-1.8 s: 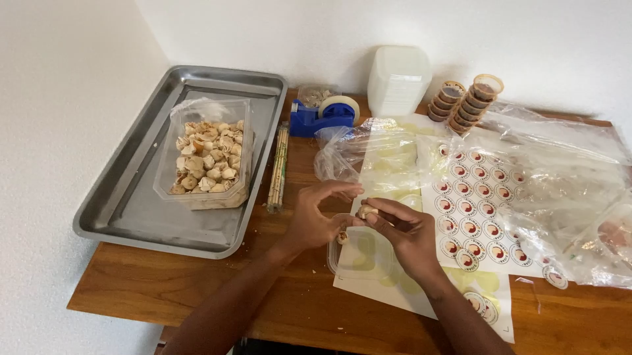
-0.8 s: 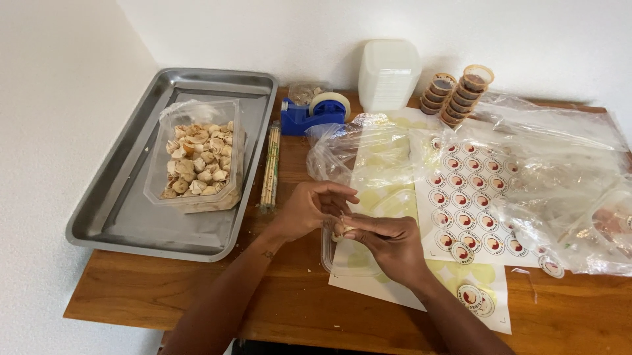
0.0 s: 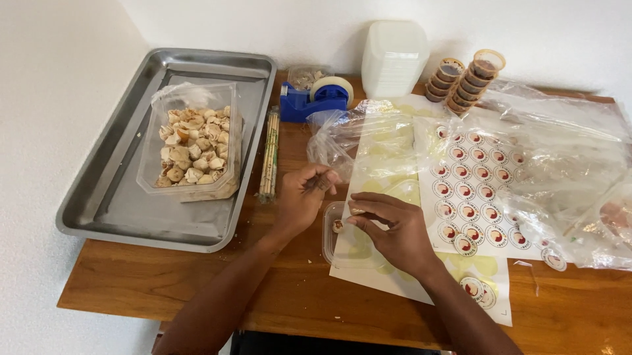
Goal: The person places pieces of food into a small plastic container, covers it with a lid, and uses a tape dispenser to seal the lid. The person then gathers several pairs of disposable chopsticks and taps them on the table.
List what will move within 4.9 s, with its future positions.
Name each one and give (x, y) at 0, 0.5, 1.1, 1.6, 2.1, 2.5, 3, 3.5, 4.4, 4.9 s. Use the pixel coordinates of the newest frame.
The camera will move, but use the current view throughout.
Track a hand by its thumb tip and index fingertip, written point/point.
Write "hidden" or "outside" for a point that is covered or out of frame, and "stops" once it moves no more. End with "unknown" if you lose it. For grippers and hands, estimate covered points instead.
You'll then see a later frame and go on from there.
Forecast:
small beige dumpling: (348, 218) (340, 223) (348, 243) (344, 237) (338, 237) (337, 229) stops
small beige dumpling: hidden hidden hidden hidden hidden hidden hidden (182, 138) (384, 184) (372, 195)
left hand: (336, 169)/(338, 176) (349, 188)/(352, 194) (350, 194)/(354, 201) (353, 195)/(356, 198) (352, 190)/(353, 196) (287, 165)/(306, 180) (281, 154)/(303, 164) (301, 161)/(309, 182) (350, 185)/(357, 180) (364, 197)/(367, 186)
right hand: (353, 219)/(350, 203) (351, 228)/(343, 220) (353, 252)/(342, 245) (348, 242)/(337, 235) (346, 240)/(337, 232) (328, 228)/(329, 222) (200, 154)/(187, 142) (172, 147)/(167, 133) (376, 190)/(380, 175) (367, 203)/(375, 182)

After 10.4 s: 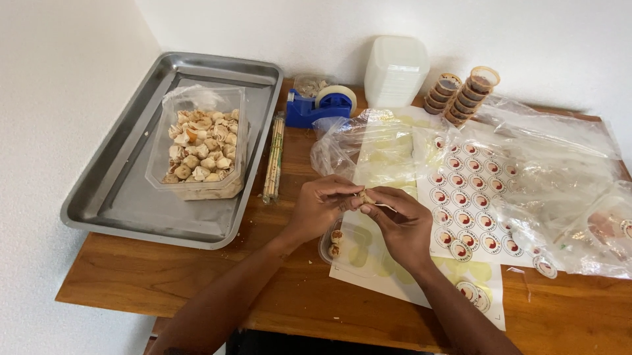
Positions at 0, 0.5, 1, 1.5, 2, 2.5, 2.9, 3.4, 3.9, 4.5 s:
small beige dumpling: (365, 197) (364, 200) (363, 202) (361, 204) (363, 203) (355, 209) (349, 214) (342, 219) (342, 223) (341, 227)
left hand: (363, 200)/(363, 186) (363, 205)/(363, 190) (357, 197)/(356, 193) (360, 200)/(353, 193) (359, 200)/(362, 193) (349, 195)/(355, 192) (349, 196)/(357, 196) (347, 195)/(352, 193) stops
right hand: (361, 207)/(368, 189) (365, 205)/(369, 192) (364, 211)/(367, 196) (361, 211)/(364, 194) (368, 208)/(367, 195) (353, 232)/(343, 230) (351, 231)/(344, 225) (359, 222)/(349, 214) (357, 230)/(342, 229) (357, 240)/(343, 234)

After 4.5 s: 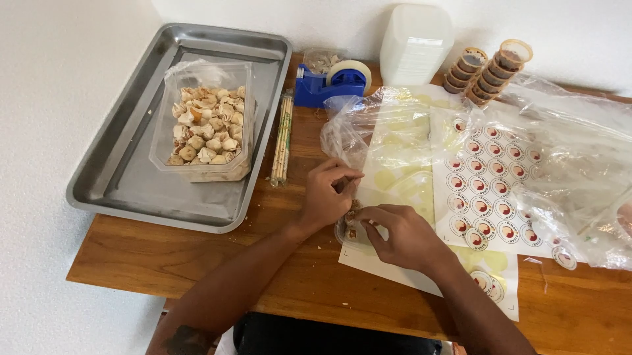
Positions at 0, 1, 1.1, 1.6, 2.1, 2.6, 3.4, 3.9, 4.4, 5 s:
small cup of dark sauce: (473, 59) (473, 59) (473, 59) (473, 59) (471, 55) (477, 21) (375, 184) (366, 190) stops
blue tape dispenser: (331, 86) (331, 86) (331, 86) (331, 86) (331, 86) (331, 86) (331, 86) (331, 86) (331, 86) (341, 70)
left hand: (356, 176)/(362, 175) (365, 190)/(364, 193) (364, 187)/(362, 196) (368, 191)/(356, 203) (368, 190)/(354, 204) (368, 193)/(365, 202) (353, 171)/(342, 196) (329, 156)/(342, 172) (306, 28)/(312, 51) (322, 39)/(320, 17)
right hand: (368, 226)/(353, 220) (381, 194)/(372, 192) (399, 169)/(389, 166) (488, 38)/(474, 30) (458, 71)/(464, 53) (465, 51)/outside (371, 199)/(377, 176) (395, 179)/(388, 176) (364, 93)/(383, 66) (345, 80)/(353, 40)

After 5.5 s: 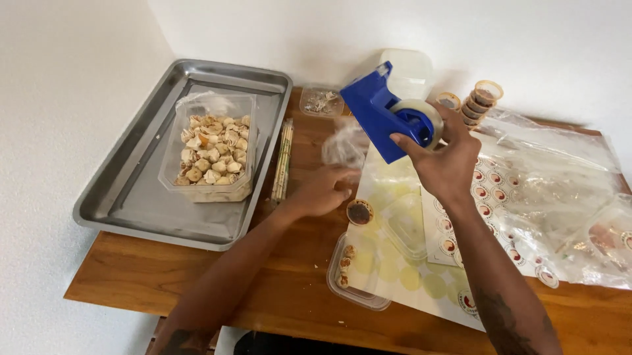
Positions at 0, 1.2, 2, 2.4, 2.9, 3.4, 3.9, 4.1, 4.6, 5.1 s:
blue tape dispenser: (392, 115) (361, 179) (356, 177) (358, 177) (362, 177) (363, 179) (363, 178) (374, 177) (397, 104) (330, 113)
crumpled clear plastic bag: (351, 148) (351, 132) stops
strip of clear tape: hidden hidden (329, 165) (320, 171) (323, 173) (322, 180) (315, 164) (313, 143) hidden hidden
left hand: (349, 191)/(363, 175) (334, 168)/(336, 171) (326, 161)/(317, 177) (317, 164)/(320, 176) (325, 169)/(326, 178) (324, 182)/(325, 184) (303, 159)/(317, 162) (309, 147)/(315, 146) (312, 148)/(308, 129) (345, 182)/(310, 141)
right hand: (396, 135)/(431, 103) (372, 190)/(379, 145) (369, 193)/(373, 157) (370, 193)/(374, 158) (374, 192)/(378, 157) (377, 193)/(380, 159) (379, 193)/(383, 159) (391, 192)/(396, 155) (410, 129)/(431, 103) (339, 120)/(352, 94)

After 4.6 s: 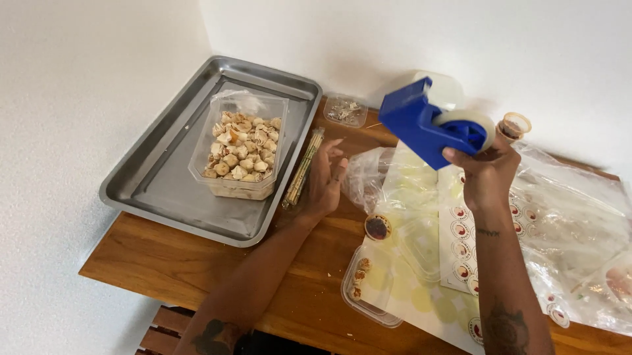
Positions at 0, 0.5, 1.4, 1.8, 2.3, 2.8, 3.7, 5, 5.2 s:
small cup of dark sauce: (377, 228) (377, 228) (376, 226) (383, 220) (394, 215) (391, 219) (388, 225) (400, 221) (400, 219)
blue tape dispenser: (433, 125) (360, 126) stops
strip of clear tape: hidden hidden (366, 202) (374, 208) (376, 207) (377, 208) (378, 216) (387, 216) (388, 215)
left hand: (343, 157)/(340, 139) (373, 194)/(344, 150) (372, 203)/(372, 203) (377, 201)/(373, 209) (376, 202)/(371, 210) (375, 208)/(370, 216) (378, 215)/(374, 220) (385, 216)/(384, 214) (386, 214)/(382, 216)
right hand: (442, 151)/(465, 128) (368, 133)/(384, 110) (385, 236)/(386, 209) (386, 234)/(385, 203) (393, 230)/(396, 197) (385, 232)/(390, 200) (384, 223)/(381, 208) (393, 218)/(397, 203) (396, 214)/(399, 202)

